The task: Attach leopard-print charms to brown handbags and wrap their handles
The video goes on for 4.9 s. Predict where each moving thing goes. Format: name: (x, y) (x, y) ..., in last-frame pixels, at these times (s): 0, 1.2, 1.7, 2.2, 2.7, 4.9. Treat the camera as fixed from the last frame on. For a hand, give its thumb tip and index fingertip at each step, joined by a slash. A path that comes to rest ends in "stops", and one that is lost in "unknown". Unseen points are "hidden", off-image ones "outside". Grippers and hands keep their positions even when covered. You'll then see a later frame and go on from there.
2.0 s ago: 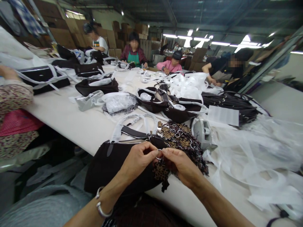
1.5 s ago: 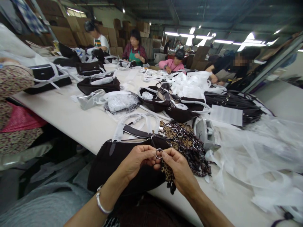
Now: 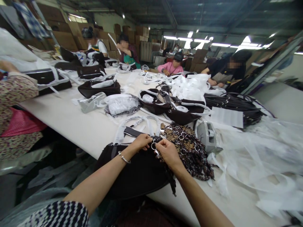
dark brown handbag: (135, 170) (130, 169) (129, 167) (126, 179) stops
leopard-print charm: (163, 161) (157, 157) (158, 151) (155, 152) (155, 159) hidden
left hand: (155, 141)/(152, 143) (153, 142)/(154, 140) (152, 141)/(152, 140) (151, 144)/(149, 150) (157, 154)/(154, 155) unknown
right hand: (156, 145)/(158, 148) (156, 143)/(156, 145) (153, 141)/(155, 142) (151, 148)/(153, 142) (161, 157)/(161, 149) (206, 117)/(209, 116)

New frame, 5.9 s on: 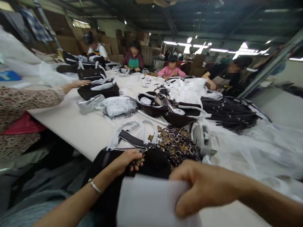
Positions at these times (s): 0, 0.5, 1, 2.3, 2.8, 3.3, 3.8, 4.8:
leopard-print charm: (139, 160) (137, 151) (139, 167) hidden hidden hidden hidden hidden
white wrapping sheet: (154, 203) (117, 191) (132, 200) (129, 199) (129, 202) (126, 193) (127, 192) (125, 194)
left hand: (145, 154)/(141, 158) (145, 150)/(143, 152) (142, 164)/(137, 153) (137, 180)/(140, 175) (138, 189)/(143, 186) (118, 181)/(120, 175) (139, 169)/(137, 171) (138, 176)/(139, 170)
right hand: (187, 219)/(182, 209) (138, 167)/(138, 164) (147, 160)/(142, 165) (138, 168)/(141, 167) (138, 169)/(142, 169) (139, 162)/(140, 162) (140, 170)/(139, 165) (141, 167)/(135, 152)

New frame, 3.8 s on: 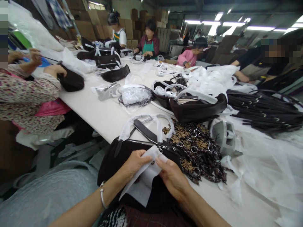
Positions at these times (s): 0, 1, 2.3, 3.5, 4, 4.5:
white wrapping sheet: (143, 177) (142, 179) (140, 180) (149, 163) (142, 173) (138, 182)
left hand: (154, 158)/(151, 159) (153, 164)/(154, 159) (154, 161)/(155, 158) (156, 159)/(153, 157) (154, 159)/(153, 159) unknown
right hand: (157, 160)/(154, 154) (156, 157)/(150, 141) (155, 154)/(155, 152) (243, 146)/(241, 147) (211, 153)/(210, 148) (150, 153)/(153, 152)

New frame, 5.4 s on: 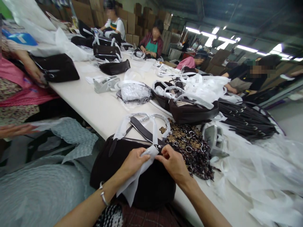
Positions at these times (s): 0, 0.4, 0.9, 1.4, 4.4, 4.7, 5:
white wrapping sheet: (137, 173) (138, 176) (134, 180) (128, 191) (137, 180) (134, 183) (135, 175)
left hand: (150, 156)/(151, 154) (149, 159)/(147, 140) (139, 171)/(140, 171) (139, 175)/(139, 175) (135, 189)/(137, 174) (135, 190)/(136, 174) (132, 186)/(130, 164)
right hand: (156, 156)/(160, 154) (152, 163)/(151, 155) (150, 165)/(142, 154) (136, 174)/(135, 171) (224, 161)/(225, 166) (148, 180)/(151, 166) (135, 178)/(139, 174)

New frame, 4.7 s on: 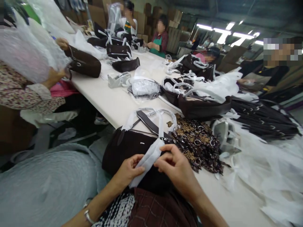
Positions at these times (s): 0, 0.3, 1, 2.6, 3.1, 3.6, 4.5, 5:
dark brown handbag: (140, 158) (140, 158) (140, 158) hidden (133, 121) (127, 30) (133, 54) (133, 54)
white wrapping sheet: (147, 163) (147, 157) (145, 162) hidden (151, 111) hidden hidden hidden
dark brown handbag: (205, 107) (205, 107) (205, 107) (205, 107) (205, 107) (205, 107) (213, 84) (202, 28)
left hand: (147, 169)/(147, 158) (144, 166)/(142, 148) (144, 163)/(144, 153) unknown
right hand: (161, 159)/(163, 149) (147, 159)/(150, 156) (151, 160)/(159, 163) unknown

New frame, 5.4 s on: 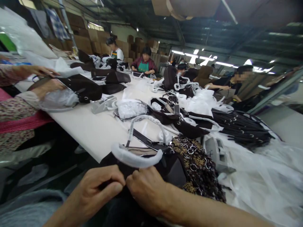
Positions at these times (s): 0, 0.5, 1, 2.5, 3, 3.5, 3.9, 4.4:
dark brown handbag: (147, 173) (143, 191) (142, 191) (137, 190) (144, 191) (146, 190) (140, 176) (144, 175)
left hand: (122, 184)/(123, 191) (139, 113)/(140, 121) (149, 149)/(147, 151) (147, 153)/(142, 145) (152, 156)/(161, 149) (154, 152)/(148, 159) (148, 150)/(144, 149) (149, 142)/(146, 142)
right hand: (134, 182)/(133, 183) (148, 226)/(146, 219) (167, 218)/(163, 210) (154, 156)/(155, 159) (168, 156)/(167, 159) (166, 144)/(166, 147) (166, 140)/(166, 141) (199, 164)/(197, 162)

